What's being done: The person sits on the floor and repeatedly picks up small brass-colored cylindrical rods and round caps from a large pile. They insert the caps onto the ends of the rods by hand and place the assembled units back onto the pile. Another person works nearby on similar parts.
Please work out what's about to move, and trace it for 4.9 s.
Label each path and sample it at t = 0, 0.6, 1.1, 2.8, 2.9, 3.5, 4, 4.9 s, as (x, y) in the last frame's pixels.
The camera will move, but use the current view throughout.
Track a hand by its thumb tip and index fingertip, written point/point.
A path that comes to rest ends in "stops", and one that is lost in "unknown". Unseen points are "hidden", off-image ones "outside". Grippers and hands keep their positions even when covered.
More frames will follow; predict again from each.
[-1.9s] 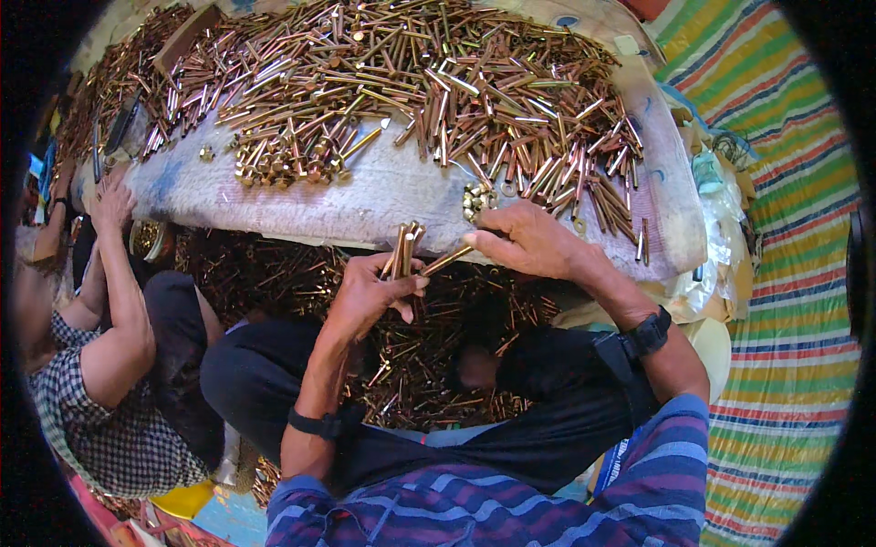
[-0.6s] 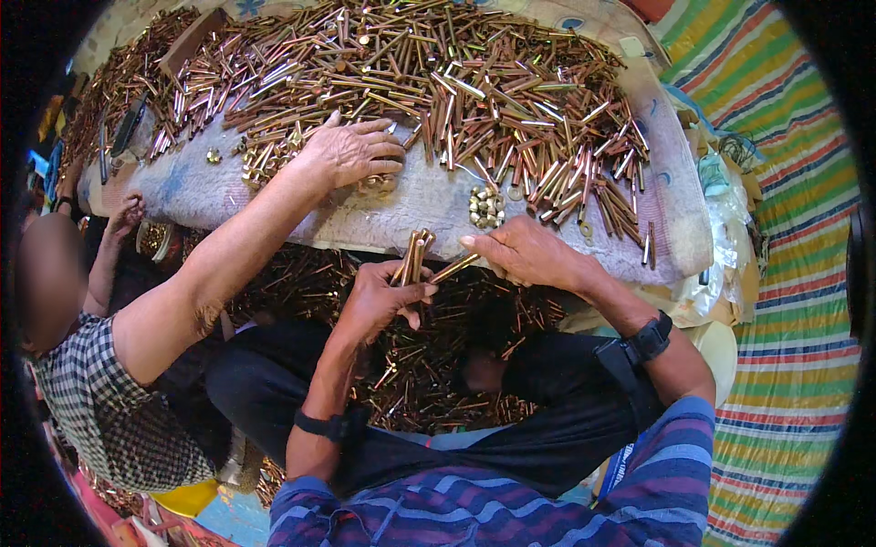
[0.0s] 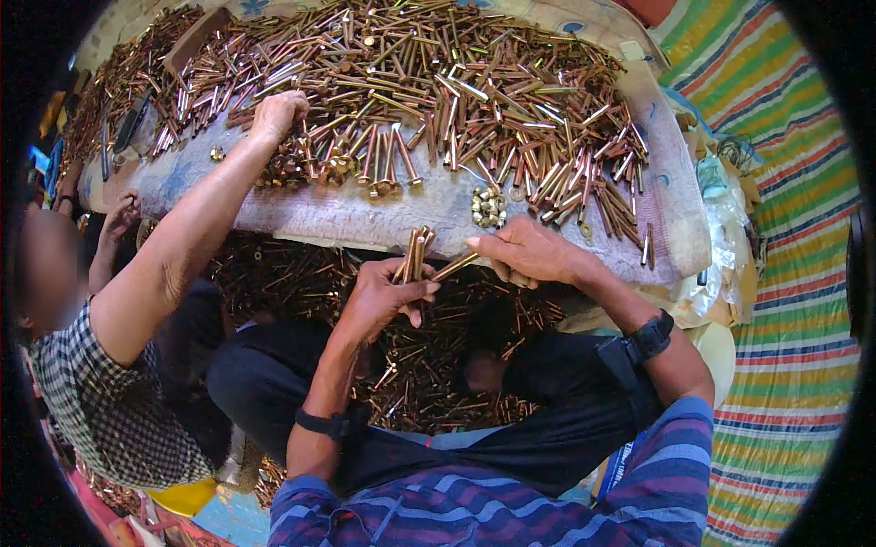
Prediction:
bunch of brass bolts: (415, 256) (412, 254) (400, 246) (379, 239) (380, 239) (380, 240) (385, 238) (395, 241)
brass sleeve tube: hidden hidden hidden hidden hidden hidden (490, 173) (464, 226)
left hand: (435, 288)/(433, 277) (431, 286)/(430, 276) (428, 273)/(425, 267) (412, 267)/(414, 258) (412, 267)/(413, 258) (409, 269)/(411, 259) (414, 266)/(413, 256) (418, 270)/(416, 261)
right hand: (471, 241)/(509, 279) (471, 245)/(494, 265) (477, 245)/(521, 273) (478, 187)/(477, 188) (486, 180)/(490, 179) (496, 180)/(522, 182) (515, 165)/(516, 166) (485, 201)/(495, 215)

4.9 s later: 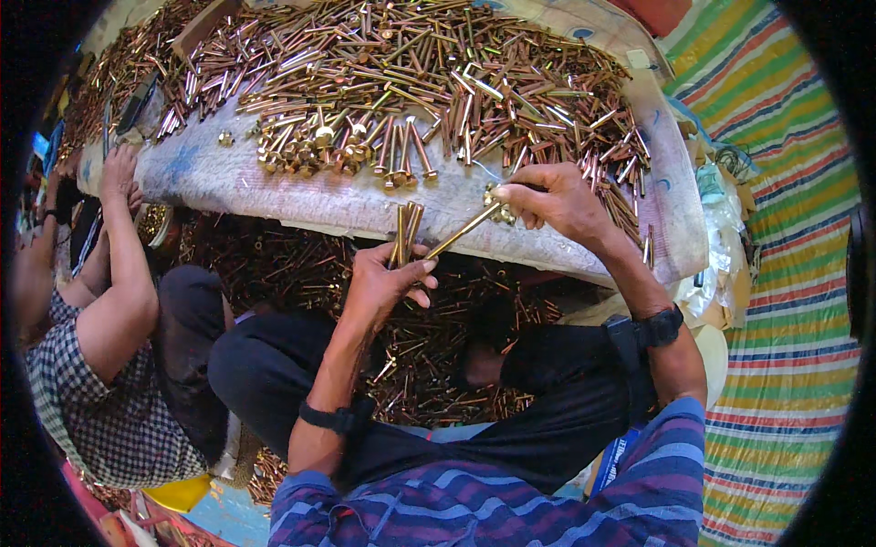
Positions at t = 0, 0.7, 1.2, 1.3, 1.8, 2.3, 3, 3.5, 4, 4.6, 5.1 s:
bunch of brass bolts: (407, 232) (402, 235) (401, 235) (401, 235) (404, 231) (409, 233) (416, 239) (419, 243) (423, 243) stops
brass bolt: (449, 242) (444, 236) (445, 237) (443, 237) (447, 236) (454, 241) (456, 256) (460, 258) (465, 262) hidden hidden
brass sleeve tube: (479, 219) (450, 231) (450, 231) (448, 231) (451, 232) (454, 241) (456, 256) (460, 258) (465, 262) hidden hidden
small brass cap nut: hidden hidden hidden hidden (490, 210) (485, 215) (482, 242) (485, 244) (487, 252) hidden hidden
left hand: (430, 261)/(427, 253) (428, 262)/(426, 252) (427, 262)/(426, 251) (428, 261)/(425, 251) (432, 260)/(428, 251) (435, 266)/(431, 256) (438, 275)/(436, 264) (440, 278)/(439, 266) (447, 281)/(445, 268) (450, 275)/(449, 268) (457, 279)/(459, 274)
right hand: (501, 196)/(508, 210) (495, 189)/(497, 183) (496, 192)/(499, 183) (498, 188)/(503, 180) (498, 206)/(493, 200) (491, 225)/(484, 212) (483, 232)/(496, 234) (485, 241)/(511, 258) (489, 245)/(518, 272) (483, 253)/(490, 263) (463, 235)/(473, 249)

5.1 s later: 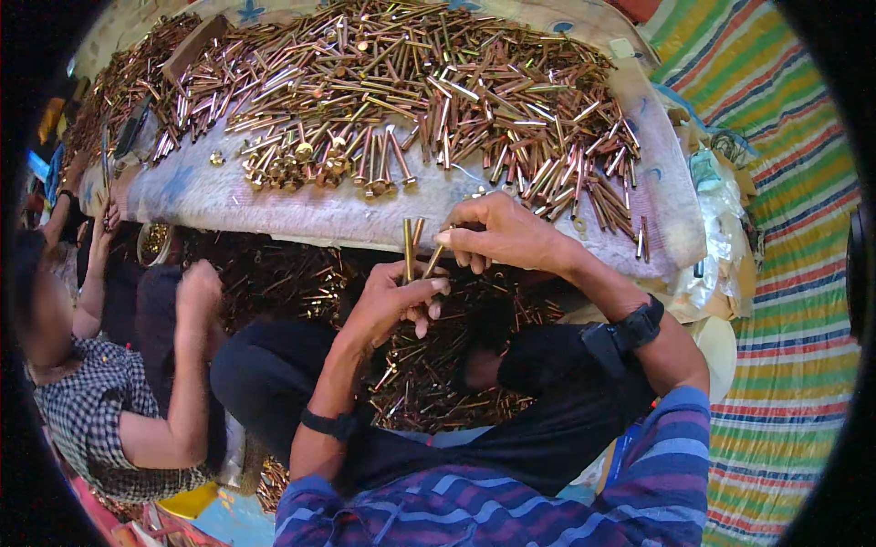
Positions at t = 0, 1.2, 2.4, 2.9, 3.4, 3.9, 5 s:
bunch of brass bolts: (411, 248) (389, 242) (418, 246) (408, 238) (397, 236) (394, 234) (389, 253)
brass bolt: (434, 260) (423, 235) (452, 250) (449, 237) (437, 234) (436, 234) (442, 270)
brass sleeve tube: hidden (456, 143) (468, 235) (451, 233) (439, 229) (439, 230) (442, 270)
small brass cap nut: hidden hidden hidden hidden hidden (481, 198) (470, 245)
left hand: (440, 283)/(444, 278) (419, 269)/(420, 273) (440, 280)/(437, 275) (436, 267)/(434, 267) (428, 264)/(425, 264) (427, 264)/(424, 267) (425, 301)/(420, 296)
right hand: (441, 239)/(454, 252) (462, 159)/(478, 158) (485, 207)/(501, 224) (473, 191)/(485, 195) (474, 188)/(484, 185) (488, 196)/(485, 196) (482, 244)/(473, 235)

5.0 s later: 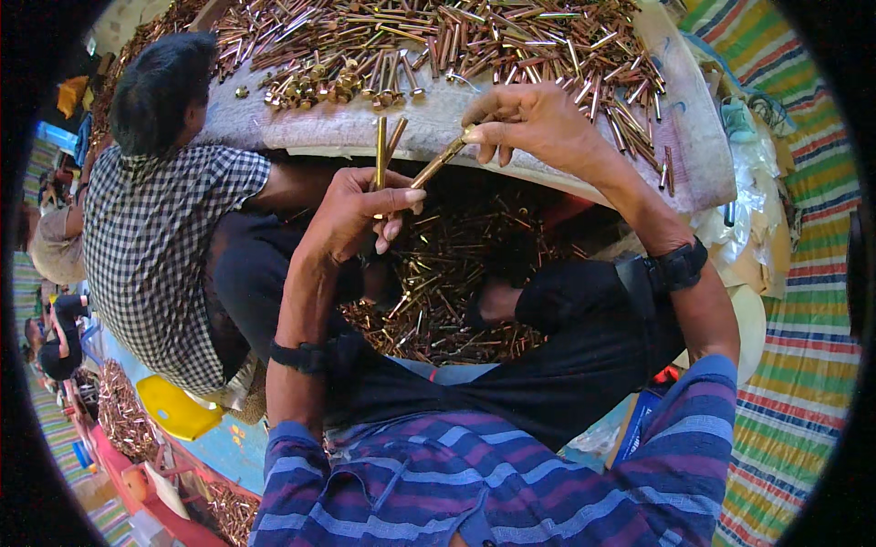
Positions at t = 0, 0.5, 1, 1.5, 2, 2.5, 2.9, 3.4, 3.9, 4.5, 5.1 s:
bunch of brass bolts: (386, 149) (402, 159) (422, 146) (436, 141) (442, 155) (429, 136) (460, 156) (458, 137) (439, 130) (425, 124) (433, 127)
brass bolt: (437, 164) (447, 175) (460, 165) (468, 159) (471, 165) hidden hidden hidden hidden hidden hidden
brass bolt: hidden hidden hidden hidden hidden hidden hidden (480, 139) (469, 128) (453, 116) (463, 121)
brass sleeve tube: (437, 164) (447, 175) (460, 165) (468, 159) (471, 165) hidden hidden hidden hidden hidden hidden
small brass cap nut: (464, 138) (474, 158) (489, 152) (494, 147) (496, 152) hidden hidden hidden hidden hidden hidden
left hand: (419, 195)/(418, 195) (427, 202)/(423, 199) (442, 189)/(438, 188) (447, 180)/(441, 182) (451, 187)/(445, 183) (448, 167)/(442, 168) (476, 184)/(468, 184) (473, 155)/(482, 164) (455, 154)/(461, 166) (444, 143)/(451, 156) (448, 145)/(455, 156)
right hand: (475, 135)/(469, 130) (476, 147)/(497, 161) (489, 137)/(519, 175) (492, 136)/(514, 178) (488, 133)/(523, 183) (476, 156)/(504, 187) (475, 128)/(491, 152) (494, 111)/(497, 128) (511, 85)/(512, 97) (525, 102)/(519, 95) (525, 64)/(518, 75)

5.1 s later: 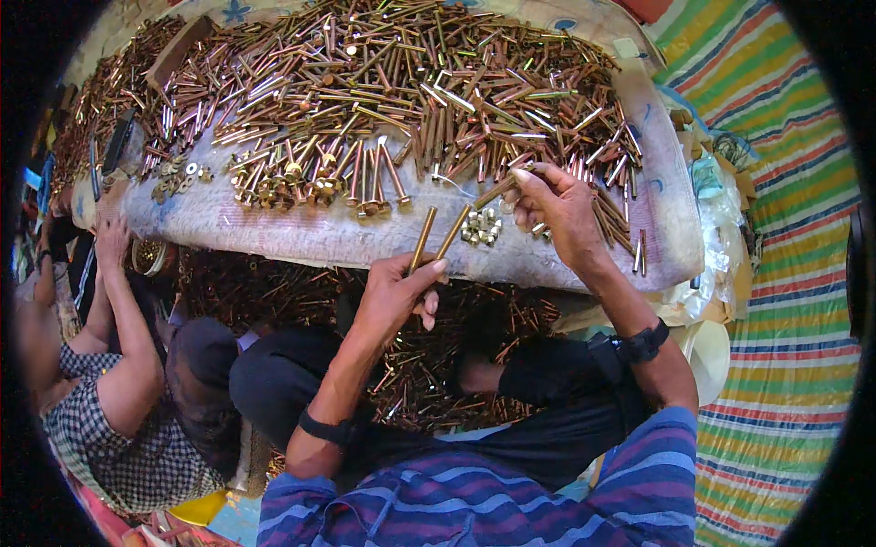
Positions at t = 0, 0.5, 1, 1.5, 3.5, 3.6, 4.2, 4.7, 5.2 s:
bunch of brass bolts: (423, 239) (429, 244) (421, 238) (415, 236) (430, 251) (430, 252) (443, 265) stops
brass bolt: (453, 232) (457, 244) (450, 234) (445, 231) (456, 250) (456, 250) (460, 262) stops
brass sleeve tube: (495, 190) (477, 220) (451, 231) (447, 228) (456, 250) (456, 250) (460, 262) stops
small brass cap nut: hidden hidden hidden hidden (482, 223) (482, 224) (485, 247) (485, 259) (481, 250)
left hand: (441, 263)/(445, 268) (444, 271)/(445, 273) (440, 267)/(446, 266) (435, 263)/(440, 264) (439, 279)/(442, 281) (439, 279)/(442, 281) (436, 283)/(442, 279) stops
right hand: (521, 174)/(511, 182) (501, 193)/(494, 198) (477, 214)/(474, 214) (479, 204)/(498, 206) (493, 227)/(482, 219) (493, 228)/(482, 220) (483, 241)/(499, 248) (480, 246)/(499, 253) (482, 242)/(502, 263)

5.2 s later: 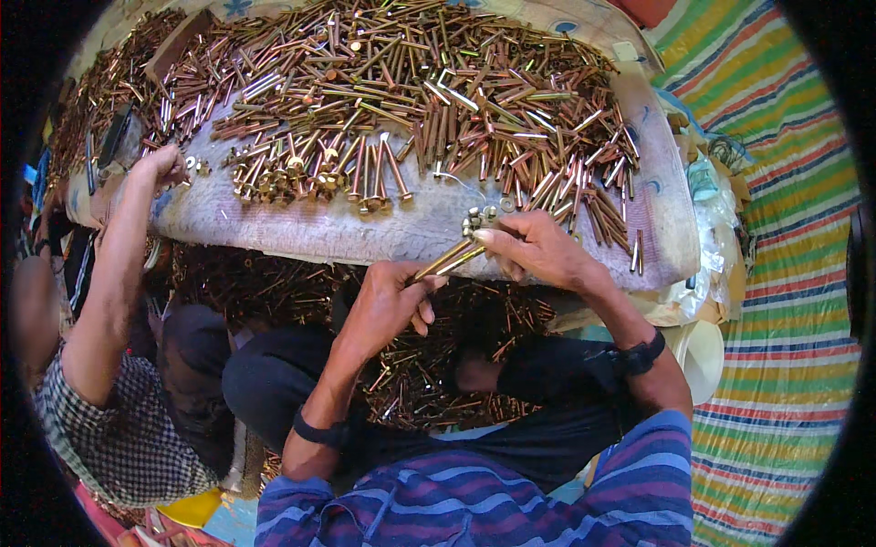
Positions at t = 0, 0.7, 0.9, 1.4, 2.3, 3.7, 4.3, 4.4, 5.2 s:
bunch of brass bolts: (443, 258) (438, 263) (431, 255) (443, 274) (453, 243) (443, 244) (443, 271) (444, 261) (444, 237)
brass sleeve tube: hidden hidden hidden hidden (521, 140) (498, 219) (447, 270) (449, 258) (447, 234)
left hand: (434, 282)/(443, 276) (432, 286)/(438, 284) (434, 273)/(440, 273) (451, 290)/(443, 302) (440, 268)/(432, 293) (427, 267)/(422, 269) (446, 279)/(445, 270) (440, 275)/(440, 271) (433, 261)/(432, 268)
right hand: (484, 239)/(504, 261) (471, 235)/(502, 273) (481, 236)/(516, 276) (463, 256)/(455, 255) (528, 167)/(526, 144) (508, 228)/(506, 213) (459, 261)/(471, 260) (464, 240)/(470, 248) (474, 211)/(485, 201)

